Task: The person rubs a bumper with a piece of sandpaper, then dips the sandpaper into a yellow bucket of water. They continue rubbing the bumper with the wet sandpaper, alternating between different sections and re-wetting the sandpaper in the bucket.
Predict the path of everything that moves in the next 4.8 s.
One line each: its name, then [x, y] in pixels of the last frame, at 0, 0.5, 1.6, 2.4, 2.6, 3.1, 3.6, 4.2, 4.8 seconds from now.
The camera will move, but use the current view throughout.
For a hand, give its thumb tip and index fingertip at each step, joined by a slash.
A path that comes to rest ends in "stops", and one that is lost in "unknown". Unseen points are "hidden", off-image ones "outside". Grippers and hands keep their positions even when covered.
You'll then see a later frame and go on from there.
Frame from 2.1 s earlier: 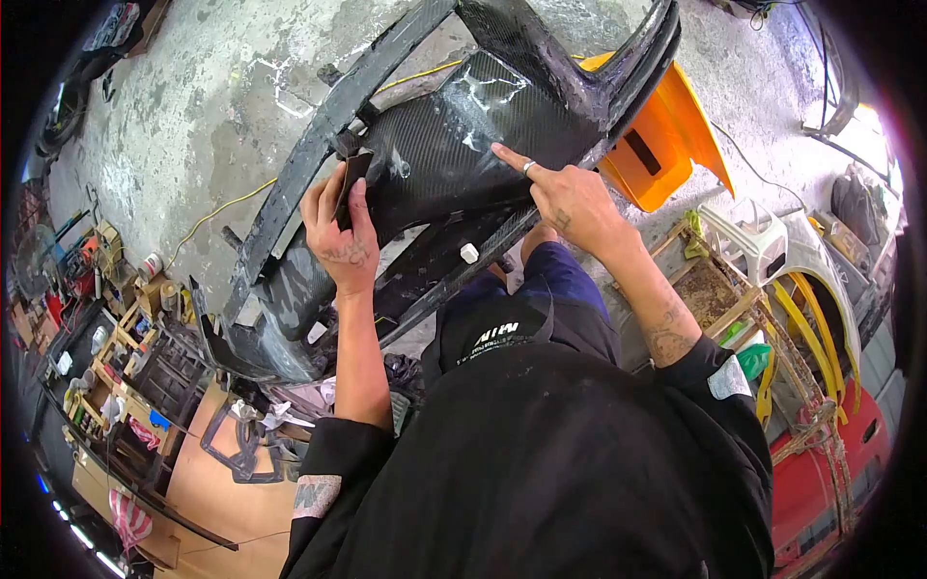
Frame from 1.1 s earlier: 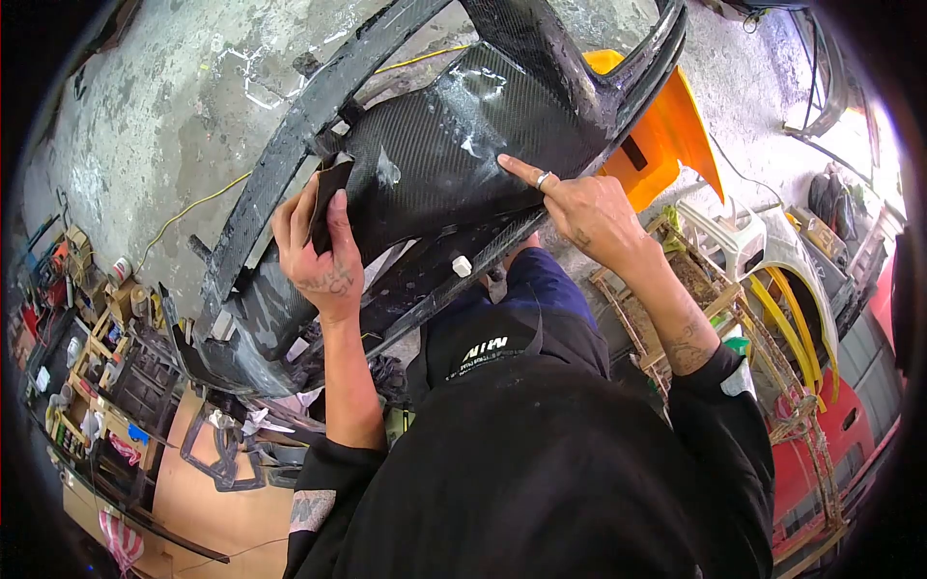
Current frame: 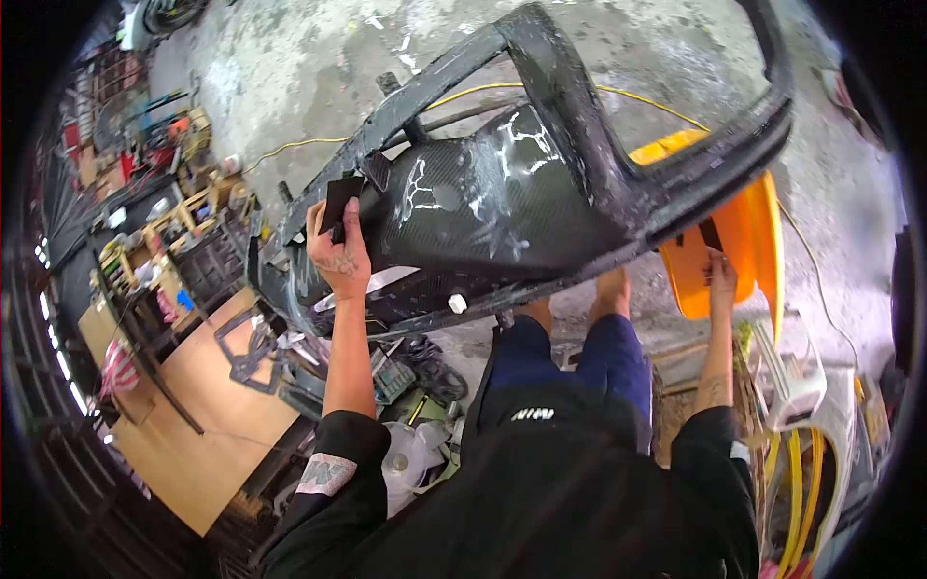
black sandpaper sheet: [342, 203] [334, 208] [327, 212] [324, 217] [337, 207] [335, 198] hidden hidden [341, 231]
left hand: [352, 203]/[340, 199] [350, 205]/[340, 208] [331, 216]/[316, 202] [325, 223]/[314, 207] [338, 215]/[329, 204] [350, 213]/[338, 201] [353, 213]/[337, 204] [387, 202]/[365, 194] [349, 244]/[335, 228]
right hand: [713, 254]/[708, 245] [712, 230]/[704, 231] [428, 253]/[460, 181] [469, 242]/[484, 183] [466, 285]/[468, 198] [179, 369]/[159, 268] [106, 477]/[52, 418] unknown

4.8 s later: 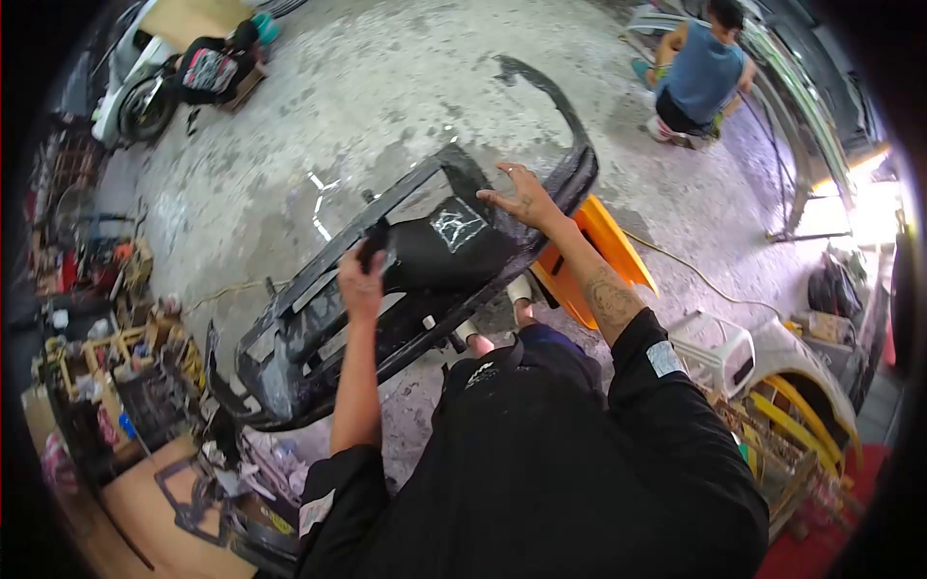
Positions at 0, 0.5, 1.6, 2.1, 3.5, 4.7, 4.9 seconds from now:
black sandpaper sheet: [372, 246] [411, 228] [440, 248] [428, 231] [402, 210] [393, 212] [403, 217]
left hand: [377, 252]/[366, 247] [415, 243]/[407, 227] [448, 258]/[438, 246] [439, 236]/[428, 228] [415, 219]/[411, 217] [408, 224]/[405, 221] [413, 227]/[412, 224]
right hand: [479, 200]/[495, 165] [461, 177]/[483, 188] [460, 179]/[482, 181] [459, 187]/[481, 173] stops

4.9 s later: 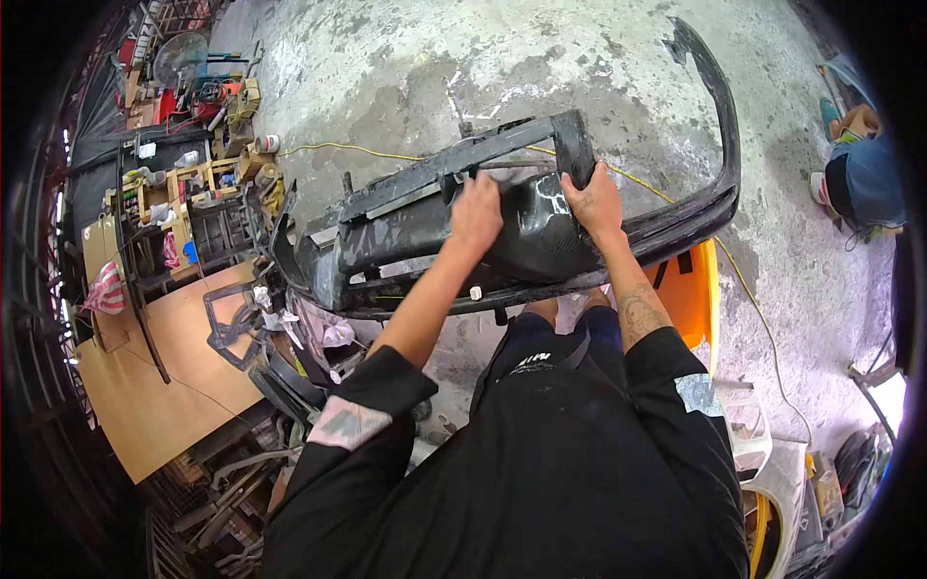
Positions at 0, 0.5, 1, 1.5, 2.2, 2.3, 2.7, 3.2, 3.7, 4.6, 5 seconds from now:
black sandpaper sheet: [484, 182] [514, 198] [484, 175] [465, 177] [453, 182] [453, 192] [452, 197] [455, 193] [405, 232] [643, 311] [647, 301]
black carbon-fibre car bumper: [432, 232] [437, 230] [434, 230] [422, 234] [412, 233] [411, 233] [409, 235] [415, 234] [411, 243] [407, 242] [403, 235]
left hand: [491, 199]/[492, 194] [516, 215]/[514, 209] [488, 191]/[487, 185] [474, 184]/[470, 185] [454, 190]/[454, 188] [448, 199]/[447, 197] [446, 210]/[446, 200] [450, 202]/[449, 193] [415, 246]/[416, 257] [449, 315]/[445, 302] [447, 312]/[446, 299]
right hand: [564, 176]/[594, 169] [563, 175]/[594, 168] [564, 174]/[596, 164] [563, 176]/[596, 163] [559, 175]/[595, 165] [562, 173]/[598, 162] [560, 173]/[598, 160] [560, 174]/[594, 166] [568, 188]/[598, 161] [646, 312]/[643, 303] [648, 313]/[649, 303]

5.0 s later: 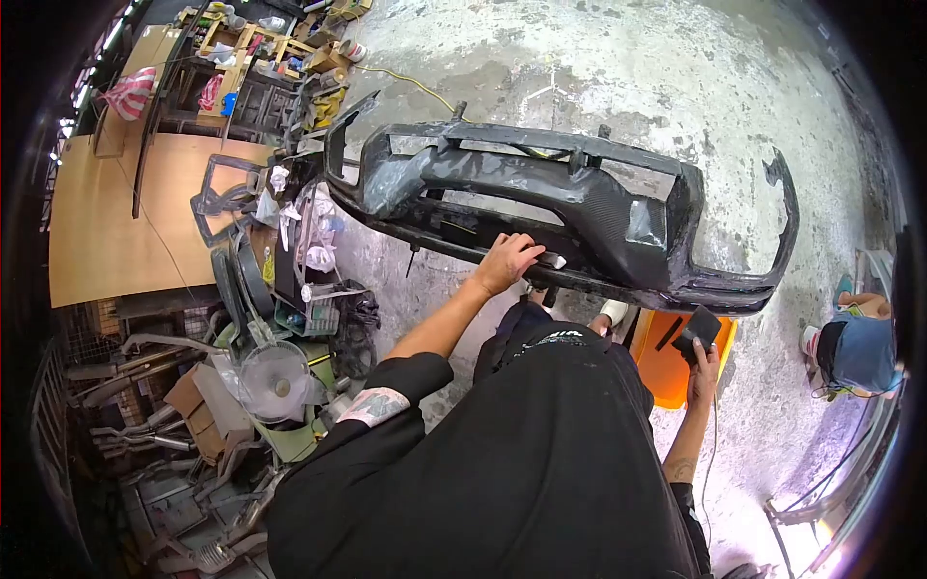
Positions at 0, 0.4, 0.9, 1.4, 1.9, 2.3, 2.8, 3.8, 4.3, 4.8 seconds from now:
black sandpaper sheet: [698, 333] [642, 300] [575, 294] [610, 334] [656, 388] [660, 381] [664, 374] [517, 226] [476, 213] [456, 208]
dark rectangular sanding block: [688, 334] [688, 334] [688, 334] [688, 334] [688, 334] [689, 339] [689, 347] [471, 197] [469, 192] [458, 210]
left hand: [535, 263]/[543, 250] [494, 249]/[499, 234] [448, 239]/[453, 221] [446, 220]/[452, 211] [657, 359]/[661, 356] [694, 345]/[702, 334] [696, 353]/[694, 349] [465, 175]/[485, 170] [460, 192]/[480, 181] [443, 182]/[467, 187]
right hand: [696, 342]/[698, 336] [639, 308]/[644, 300] [568, 301]/[576, 297] [605, 338]/[611, 336] [655, 390]/[662, 395] [668, 358]/[678, 358] [674, 378]/[675, 376] [535, 224]/[537, 215] [507, 190]/[509, 203] [483, 179]/[491, 188]

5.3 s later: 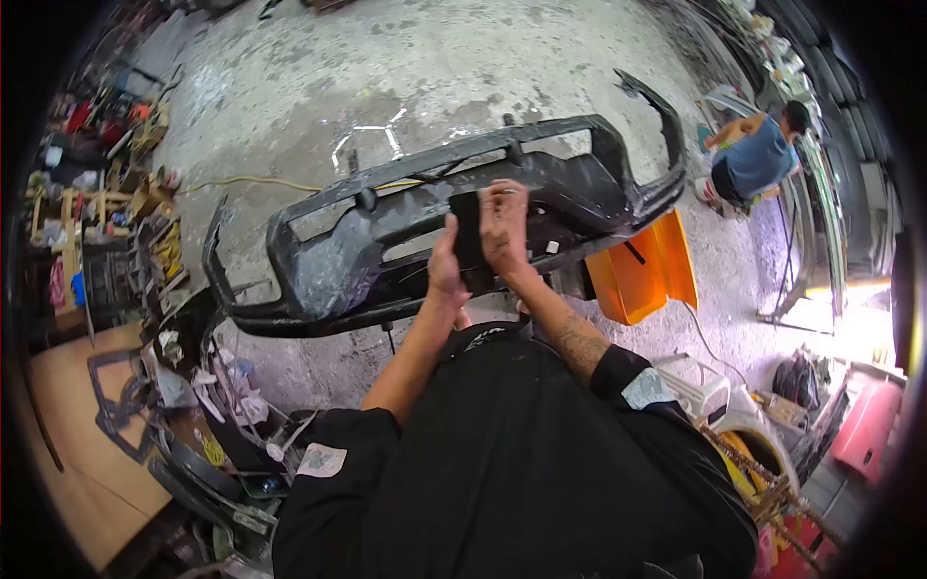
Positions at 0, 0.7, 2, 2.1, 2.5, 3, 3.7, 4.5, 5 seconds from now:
black sandpaper sheet: [469, 239] [403, 224] [408, 206] stops
dark rectangular sanding block: [468, 242] [401, 227] [407, 211] stops
small white soap piece: [552, 246] [554, 250] [523, 137] [560, 130] [511, 138] [527, 130] [556, 125] [501, 146] [555, 246]
black carbon-fibre car bumper: [435, 214] [435, 214] [460, 217] [459, 216] [457, 213] [461, 214] [461, 209] [463, 207] [470, 204]
left hand: [446, 219]/[476, 214] [416, 231]/[410, 204] [416, 208]/[402, 187] stops
right hand: [483, 192]/[489, 193] [554, 252]/[554, 243] [529, 135]/[530, 132] [562, 124]/[563, 122] [514, 133]/[517, 131] [533, 126]/[533, 124] [559, 119]/[560, 120] [510, 142]/[512, 140] [566, 245]/[562, 230]

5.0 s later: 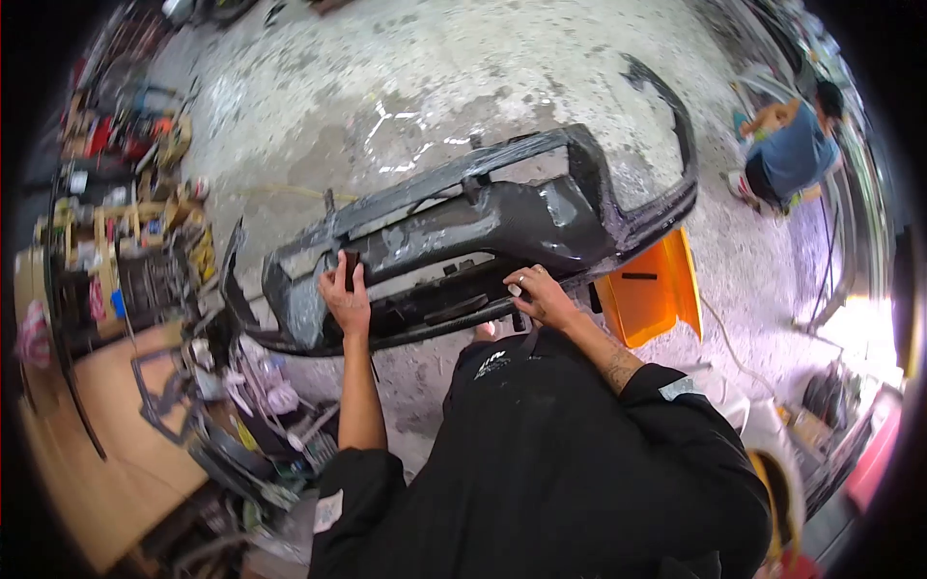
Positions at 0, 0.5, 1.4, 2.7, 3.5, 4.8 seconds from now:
black sandpaper sheet: [349, 271] [360, 260] [326, 363] [317, 354] [478, 226] [550, 128]
dark rectangular sanding block: [349, 274] [359, 262] [326, 363] [317, 354] [476, 228] [545, 132]
black carbon-fibre car bumper: [432, 243] [431, 241] [413, 249] [431, 236] stops
left hand: [360, 269]/[343, 252] [367, 261]/[351, 242] [306, 364]/[311, 351] [297, 346]/[304, 343] [483, 232]/[485, 208] [543, 130]/[548, 130]
right hand: [514, 298]/[509, 282] [587, 192]/[619, 175] [577, 178]/[614, 178] [586, 184]/[619, 183] [644, 312]/[639, 322] [595, 169]/[615, 159]

